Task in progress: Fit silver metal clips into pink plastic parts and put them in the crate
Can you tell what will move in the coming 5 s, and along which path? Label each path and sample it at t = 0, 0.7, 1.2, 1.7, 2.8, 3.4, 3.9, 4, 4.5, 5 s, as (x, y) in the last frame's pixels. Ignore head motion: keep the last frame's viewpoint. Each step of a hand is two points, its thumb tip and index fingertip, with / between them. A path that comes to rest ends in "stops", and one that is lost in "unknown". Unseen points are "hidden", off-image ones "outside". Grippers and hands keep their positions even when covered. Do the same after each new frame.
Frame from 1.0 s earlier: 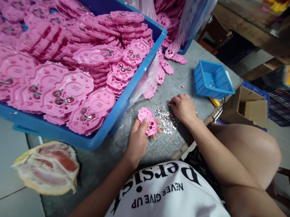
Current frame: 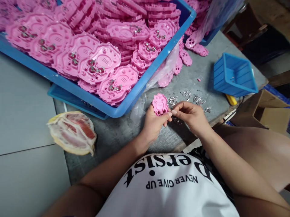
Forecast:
pink plastic part: (161, 105) (165, 109) (165, 110) (165, 107) stops
left hand: (174, 112)/(166, 108) (155, 98)/(172, 105) (158, 98)/(174, 106) (173, 112)/(168, 105) (171, 110)/(167, 106) stops
right hand: (170, 112)/(174, 114) (167, 110)/(172, 115) (170, 111)/(172, 112) (200, 92)/(198, 91) (177, 96)/(175, 97) (182, 95)/(184, 99) (191, 98)/(188, 99) (193, 103)/(188, 103) (197, 106)/(191, 105) (194, 102)/(191, 102)

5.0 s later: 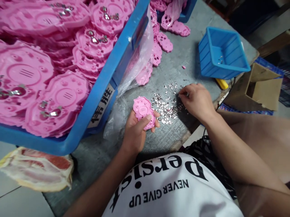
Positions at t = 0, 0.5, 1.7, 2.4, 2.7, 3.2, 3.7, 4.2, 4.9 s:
silver metal clip: hidden (172, 94) (157, 121) (157, 116) (157, 115) (157, 112) (157, 115) (155, 115) (152, 117)
left hand: (153, 115)/(149, 110) (154, 116)/(150, 110) (157, 118)/(147, 112) (148, 112)/(150, 97) (147, 113)/(150, 96) (159, 124)/(149, 103) (160, 125)/(152, 104) (154, 122)/(149, 100) (155, 120)/(144, 103)
right hand: (182, 95)/(178, 96) (174, 94)/(173, 96) (153, 123)/(161, 119) (156, 116)/(162, 117) (156, 115)/(163, 117) (156, 113)/(162, 116) (156, 114)/(162, 116) (166, 105)/(168, 101) (204, 107)/(200, 108)

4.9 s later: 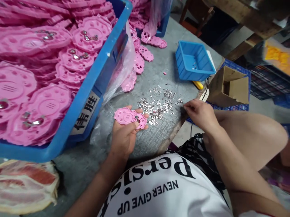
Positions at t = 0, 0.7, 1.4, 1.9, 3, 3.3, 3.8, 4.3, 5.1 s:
left hand: (141, 122)/(130, 107) (144, 120)/(135, 108) (144, 121)/(136, 108) (144, 121)/(136, 108) (144, 122)/(137, 109) (145, 122)/(137, 109) (145, 122)/(137, 109) (143, 121)/(136, 107) (141, 119)/(133, 108)
right hand: (186, 106)/(183, 108) (184, 109)/(176, 107) (187, 108)/(177, 104) (186, 107)/(177, 104) (180, 107)/(169, 104) (180, 106)/(170, 102) (177, 105)/(173, 104) (174, 100)/(167, 99) (174, 107)/(165, 101)

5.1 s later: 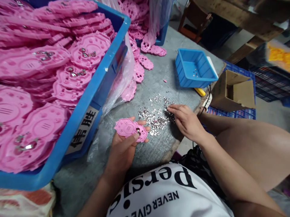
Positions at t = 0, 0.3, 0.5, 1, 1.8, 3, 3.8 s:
right hand: (175, 116)/(165, 110) (176, 108)/(167, 101) (171, 109)/(162, 101) (165, 112)/(159, 104) (158, 113)/(154, 105) (158, 108)/(156, 100) (159, 105)/(156, 100)

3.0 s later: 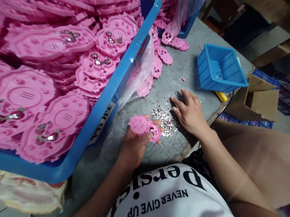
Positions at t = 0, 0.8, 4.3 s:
pink plastic part: (145, 128) (144, 129) (154, 131)
left hand: (155, 133)/(148, 117) (155, 132)/(149, 117) (165, 138)/(158, 115)
right hand: (173, 108)/(171, 99) (175, 105)/(172, 99) (179, 165)/(173, 161)

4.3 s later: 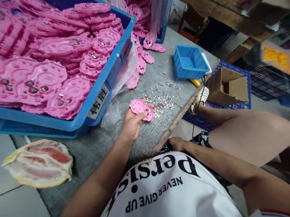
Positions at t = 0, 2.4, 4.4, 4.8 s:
right hand: (173, 150)/(168, 148) (183, 124)/(183, 127) (178, 135)/(172, 135) (165, 104)/(163, 105)

